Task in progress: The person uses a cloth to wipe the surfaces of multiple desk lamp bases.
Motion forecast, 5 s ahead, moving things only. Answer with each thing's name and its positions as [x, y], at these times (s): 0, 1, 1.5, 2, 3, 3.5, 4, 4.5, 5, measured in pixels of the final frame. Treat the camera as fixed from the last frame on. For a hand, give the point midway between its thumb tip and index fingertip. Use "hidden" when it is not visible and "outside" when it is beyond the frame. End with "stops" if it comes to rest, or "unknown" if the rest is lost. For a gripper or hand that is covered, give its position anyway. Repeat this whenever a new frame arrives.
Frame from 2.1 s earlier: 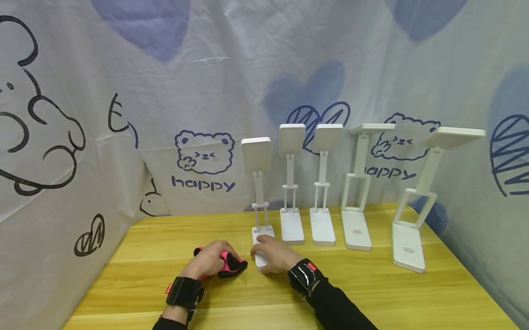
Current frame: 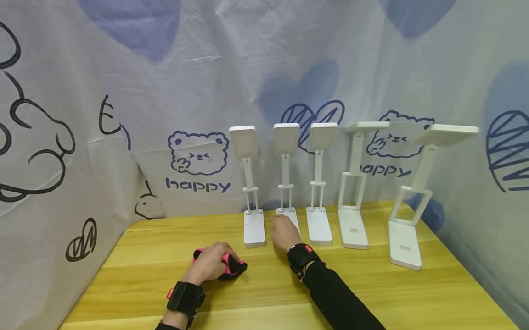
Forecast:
pink and black cloth: [226, 263] [226, 263] [231, 265] [240, 269] [247, 269] [255, 267] [255, 268] [259, 267] [272, 266]
white folding desk lamp: [286, 182] [286, 183] [286, 187] [289, 193] [294, 211] [294, 211] [294, 212] [295, 217] [295, 217]
left hand: [230, 260] [231, 260] [237, 261] [248, 260] [253, 261] [261, 256] [260, 257] [265, 254] [276, 253]
right hand: [268, 221] [275, 225] [276, 230] [279, 238] [284, 260] [297, 227] [295, 216] stops

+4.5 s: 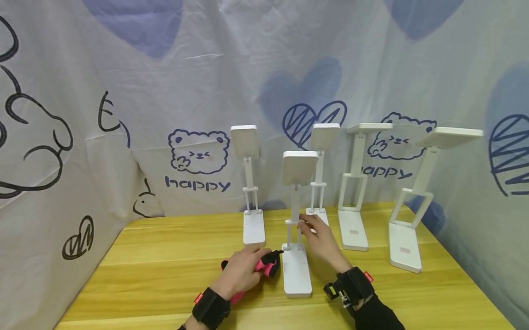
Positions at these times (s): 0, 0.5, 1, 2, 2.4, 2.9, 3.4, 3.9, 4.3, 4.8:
pink and black cloth: [259, 268] [271, 266] [273, 263] [283, 262] [286, 267] [281, 277] [267, 264] [267, 259] [276, 262] [277, 262]
left hand: [265, 255] [276, 253] [285, 253] [296, 254] [298, 261] [289, 277] [279, 265] [283, 255] [290, 254] [291, 255]

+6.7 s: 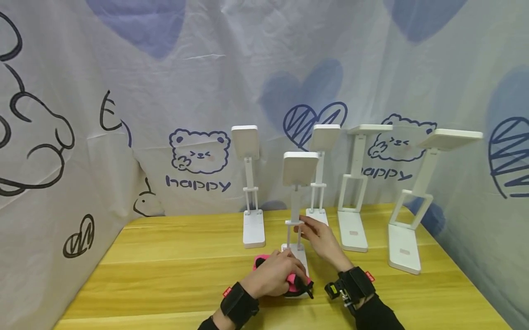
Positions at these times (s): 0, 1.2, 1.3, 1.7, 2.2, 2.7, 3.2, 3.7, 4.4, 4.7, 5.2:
pink and black cloth: [288, 278] [268, 259] [269, 258] [278, 261] [285, 264] [289, 269] [289, 278] [279, 275] [267, 258] [269, 258] [278, 263]
left hand: [295, 277] [282, 259] [284, 256] [291, 254] [300, 256] [300, 267] [299, 279] [285, 276] [281, 258] [284, 253] [290, 253]

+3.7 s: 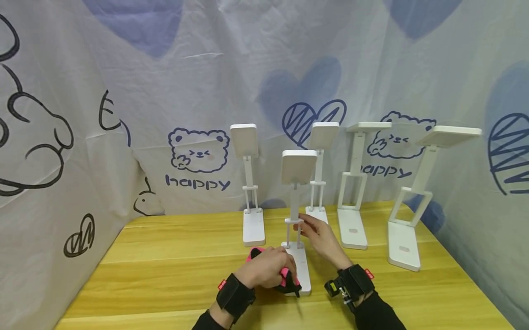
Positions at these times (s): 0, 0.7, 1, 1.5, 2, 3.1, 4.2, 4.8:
pink and black cloth: [279, 273] [267, 256] [269, 256] [277, 261] [285, 261] [279, 278] [268, 259] [278, 260]
left hand: [285, 274] [281, 256] [284, 251] [290, 251] [297, 253] [284, 278] [281, 256] [291, 252]

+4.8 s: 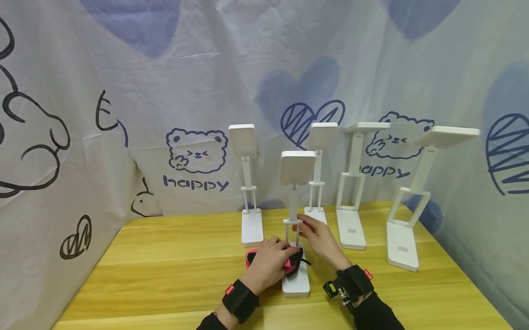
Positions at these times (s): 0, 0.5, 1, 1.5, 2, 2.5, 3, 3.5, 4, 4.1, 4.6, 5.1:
pink and black cloth: [277, 261] [285, 266] [285, 279] [277, 282] [265, 281] [254, 274] [249, 271] stops
white folding desk lamp: [293, 216] [293, 217] [293, 217] [293, 217] [293, 216] [293, 217] [293, 217] [293, 217] [293, 213] [293, 211] [290, 201] [286, 190]
left hand: [290, 253] [298, 263] [294, 278] [284, 282] [273, 279] [263, 267] [255, 262] [256, 263] [257, 265] stops
right hand: [294, 217] [294, 217] [294, 217] [293, 217] [294, 217] [295, 230] [290, 255] [284, 277] [282, 271] [282, 270] [281, 256] [278, 242]

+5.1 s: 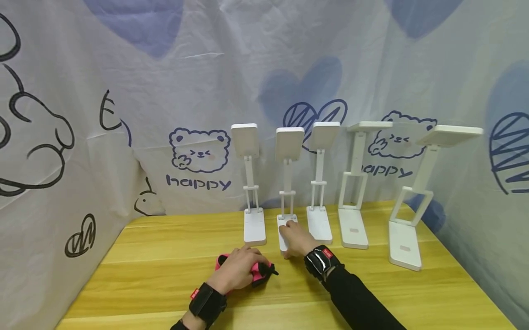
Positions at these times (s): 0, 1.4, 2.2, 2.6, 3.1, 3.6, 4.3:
white folding desk lamp: [320, 179] [320, 179] [320, 179] [320, 179] [319, 179] [319, 184] [321, 193]
right hand: [281, 241] [277, 227] [312, 192] [317, 186] [318, 184] [316, 185] [316, 194]

